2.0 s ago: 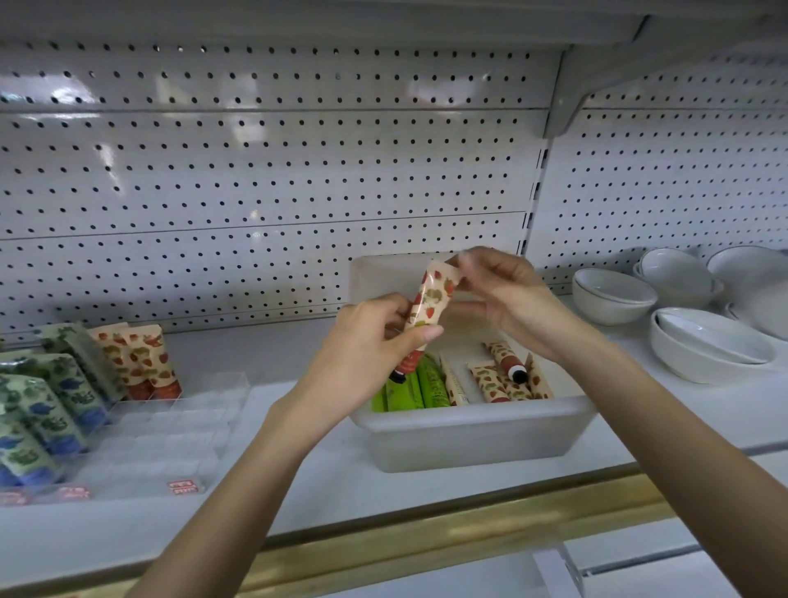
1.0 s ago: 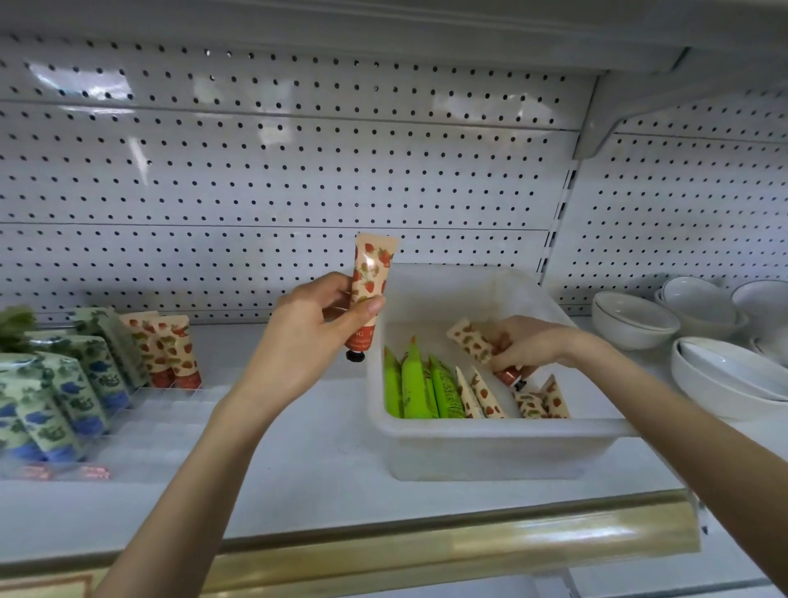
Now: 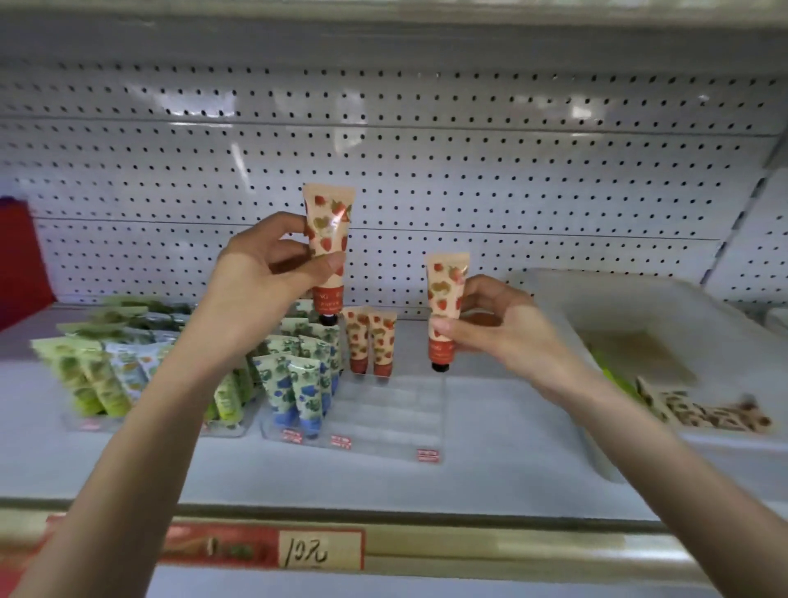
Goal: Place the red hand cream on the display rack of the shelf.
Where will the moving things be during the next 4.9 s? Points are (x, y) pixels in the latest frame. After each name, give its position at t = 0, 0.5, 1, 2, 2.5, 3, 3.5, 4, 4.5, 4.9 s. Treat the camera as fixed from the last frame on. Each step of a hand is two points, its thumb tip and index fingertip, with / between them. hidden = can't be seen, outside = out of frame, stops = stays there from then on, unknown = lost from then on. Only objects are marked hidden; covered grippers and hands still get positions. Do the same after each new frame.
red strawberry hand cream tube: (327, 250) (267, 273) (251, 279) (326, 289) (381, 332) (380, 356) stops
red strawberry hand cream tube: (445, 308) (360, 346) (352, 353) stops
left hand: (345, 252)/(336, 235) (280, 279)/(273, 255) (264, 282)/(255, 262) (332, 302)/(325, 280) (301, 353)/(305, 298) (301, 375)/(313, 316) (301, 365)/(315, 309) (358, 314)/(351, 259) (520, 327)/(490, 260) (646, 348)/(590, 286)
right hand: (433, 324)/(444, 310) (349, 353)/(361, 337) (339, 362)/(354, 347) (313, 320)/(319, 298) (366, 347)/(380, 330) (366, 368)/(381, 352) (366, 371)/(382, 354) (442, 323)/(462, 279) (595, 336)/(617, 287) (699, 343)/(703, 305)

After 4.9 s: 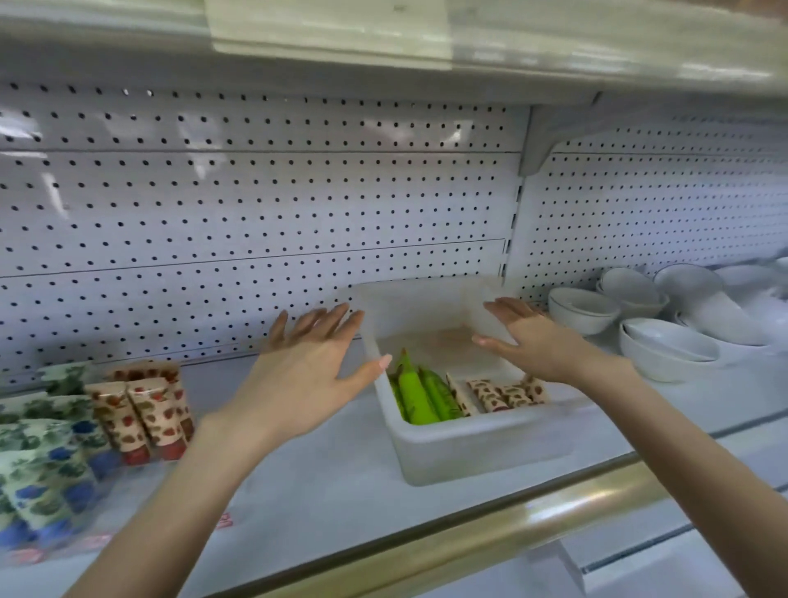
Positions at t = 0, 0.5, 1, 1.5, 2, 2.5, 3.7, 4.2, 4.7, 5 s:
red strawberry hand cream tube: (489, 396) (493, 393) (494, 380) (479, 323) (454, 330) (415, 323) (135, 302) outside outside outside
red strawberry hand cream tube: (459, 397) (459, 397) (459, 397) (459, 397) (459, 397) (466, 397) (293, 308) (126, 405) (88, 451) (90, 454)
left hand: (386, 360)/(367, 300) (457, 358)/(428, 319) (463, 350)/(436, 323) (472, 342)/(468, 336) (457, 344)/(449, 342) (417, 337)/(414, 335) (180, 306)/(172, 285) outside outside outside
right hand: (473, 336)/(479, 300) (486, 408)/(468, 373) (466, 375)/(462, 359) (465, 300)/(470, 294) (456, 286)/(445, 299) (458, 402)/(454, 393) (302, 307)/(299, 279) (122, 400)/(137, 378) (90, 448)/(98, 426) (93, 451)/(105, 425)

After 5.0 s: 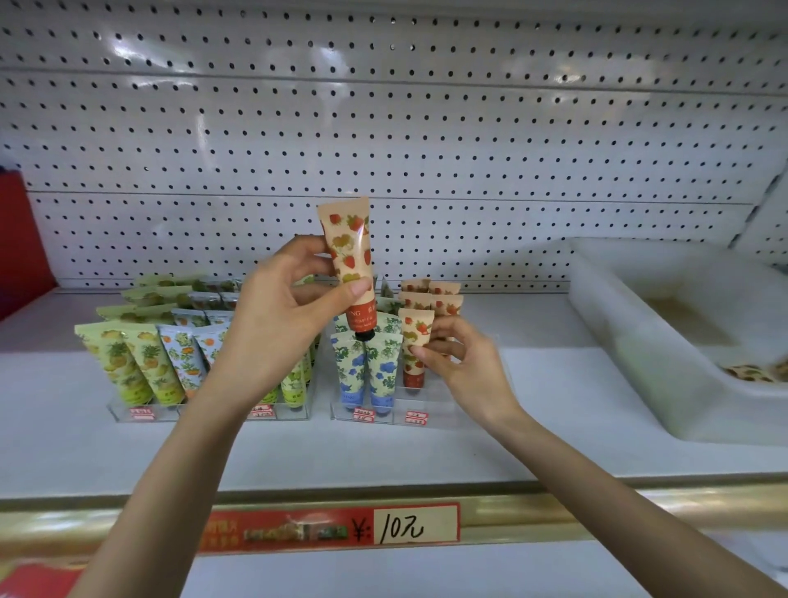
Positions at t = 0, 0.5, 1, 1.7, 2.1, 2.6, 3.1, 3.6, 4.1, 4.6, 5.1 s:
red strawberry hand cream tube: (352, 266) (372, 280) (442, 289) (452, 337) (445, 350) (446, 351) (453, 347) stops
red strawberry hand cream tube: (747, 374) (747, 374) (747, 374) (747, 374) (747, 374) (747, 374) (747, 374) (747, 374) (747, 374) (733, 377) (777, 296)
left hand: (370, 280)/(358, 249) (388, 295)/(366, 263) (451, 305)/(443, 274) (418, 369)/(391, 299) (418, 368)/(391, 300) (425, 351)/(392, 289) (503, 286)/(454, 219) (685, 303)/(609, 243) outside/(701, 277) outside/(721, 288) (787, 307)/(761, 286)
right hand: (413, 346)/(420, 327) (440, 326)/(443, 317) (447, 276)/(442, 265) (445, 322)/(459, 311) (437, 335)/(450, 322) (442, 337)/(453, 318) (549, 287)/(542, 248) (706, 307)/(700, 256) (778, 330)/(758, 301) (761, 394)/(735, 371) (785, 279)/outside

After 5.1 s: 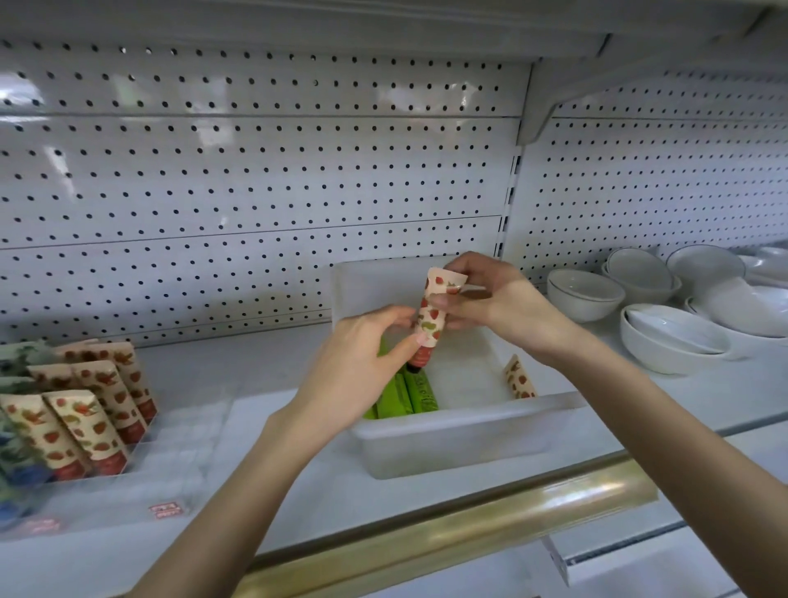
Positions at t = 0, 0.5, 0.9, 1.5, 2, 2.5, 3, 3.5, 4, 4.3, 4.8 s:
red strawberry hand cream tube: (432, 317) (422, 320) (391, 323) (370, 320) (267, 299) (49, 334) outside outside outside outside outside
red strawberry hand cream tube: (520, 380) (520, 380) (522, 382) (479, 387) (418, 285) (223, 334) (92, 399) (20, 461) (36, 463) (10, 468) (12, 471)
left hand: (426, 331)/(421, 308) (428, 341)/(422, 326) (403, 345)/(397, 326) (380, 343)/(374, 324) (282, 321)/(285, 304) (54, 359)/(64, 313) outside outside outside outside outside
right hand: (430, 301)/(435, 289) (434, 282)/(433, 287) (494, 376)/(488, 338) (494, 400)/(479, 380) (413, 272)/(406, 270) (200, 322)/(206, 314) (50, 395)/(66, 378) outside outside/(4, 437) outside outside

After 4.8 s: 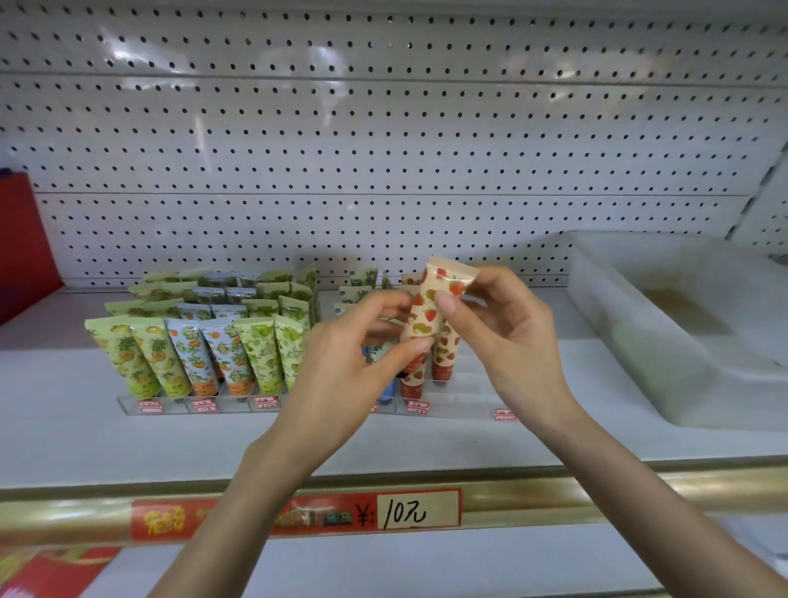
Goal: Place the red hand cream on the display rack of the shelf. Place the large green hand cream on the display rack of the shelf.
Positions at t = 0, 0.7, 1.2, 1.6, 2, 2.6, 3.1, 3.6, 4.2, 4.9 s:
red strawberry hand cream tube: (430, 313) (449, 346) (446, 359) stops
large green hand cream tube: (695, 339) (695, 339) (695, 339) (695, 339) (695, 339) (695, 339) (695, 339) (687, 330) (741, 242) (758, 230)
left hand: (434, 342)/(430, 304) (410, 379)/(378, 328) (410, 380)/(380, 328) (414, 372)/(385, 317) (434, 339)/(402, 279) (615, 295)/(545, 240) (724, 297)/(648, 256) (698, 301)/(647, 266) (687, 272)/(670, 258) (732, 264)/(721, 258)
right hand: (435, 300)/(443, 285) (449, 328)/(455, 319) (445, 341)/(448, 329) (448, 346)/(453, 332) (508, 320)/(494, 307) (694, 308)/(659, 253) (687, 297)/(679, 271) (644, 326)/(628, 320) (735, 233)/(701, 210) (752, 185)/(690, 201)

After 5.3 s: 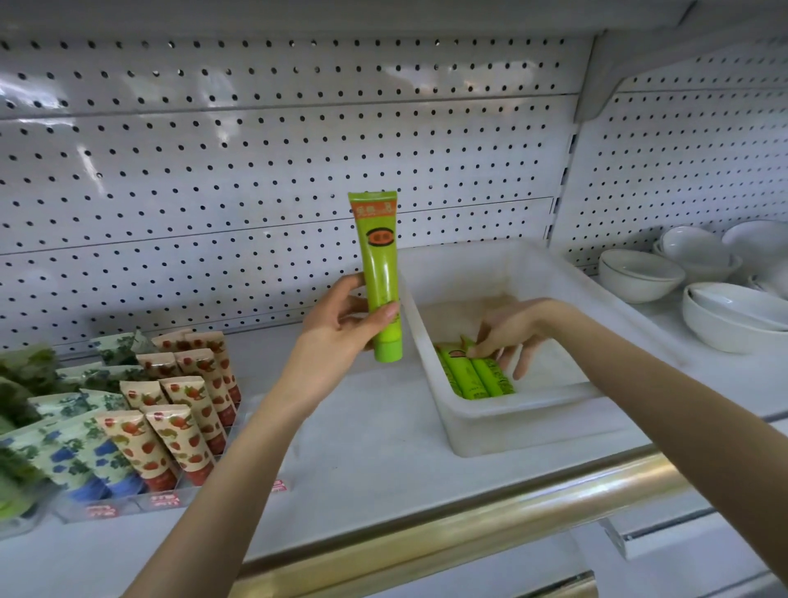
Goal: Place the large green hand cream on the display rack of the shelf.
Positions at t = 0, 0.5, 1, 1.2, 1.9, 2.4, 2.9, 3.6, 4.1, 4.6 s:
large green hand cream tube: (380, 276) (355, 310) (161, 306) outside outside outside outside (82, 355) (225, 364) (232, 371)
large green hand cream tube: (489, 370) (471, 338) (382, 240) (269, 270) (237, 340) (258, 337) (265, 346) (232, 359) stops
left hand: (394, 303)/(385, 278) (372, 334)/(363, 310) (226, 325)/(221, 298) (122, 333)/(112, 304) outside (4, 396)/(24, 350) (59, 402)/(61, 345) (191, 376)/(185, 323) (136, 445)/(159, 360) (143, 463)/(178, 368)
right hand: (469, 358)/(479, 361) (455, 326)/(443, 315) (402, 199)/(384, 184) (290, 235)/(280, 216) (246, 315)/(251, 303) (259, 314)/(265, 303) (264, 329)/(274, 302) (171, 289)/(170, 272) (251, 320)/(249, 309) (251, 328)/(256, 318)

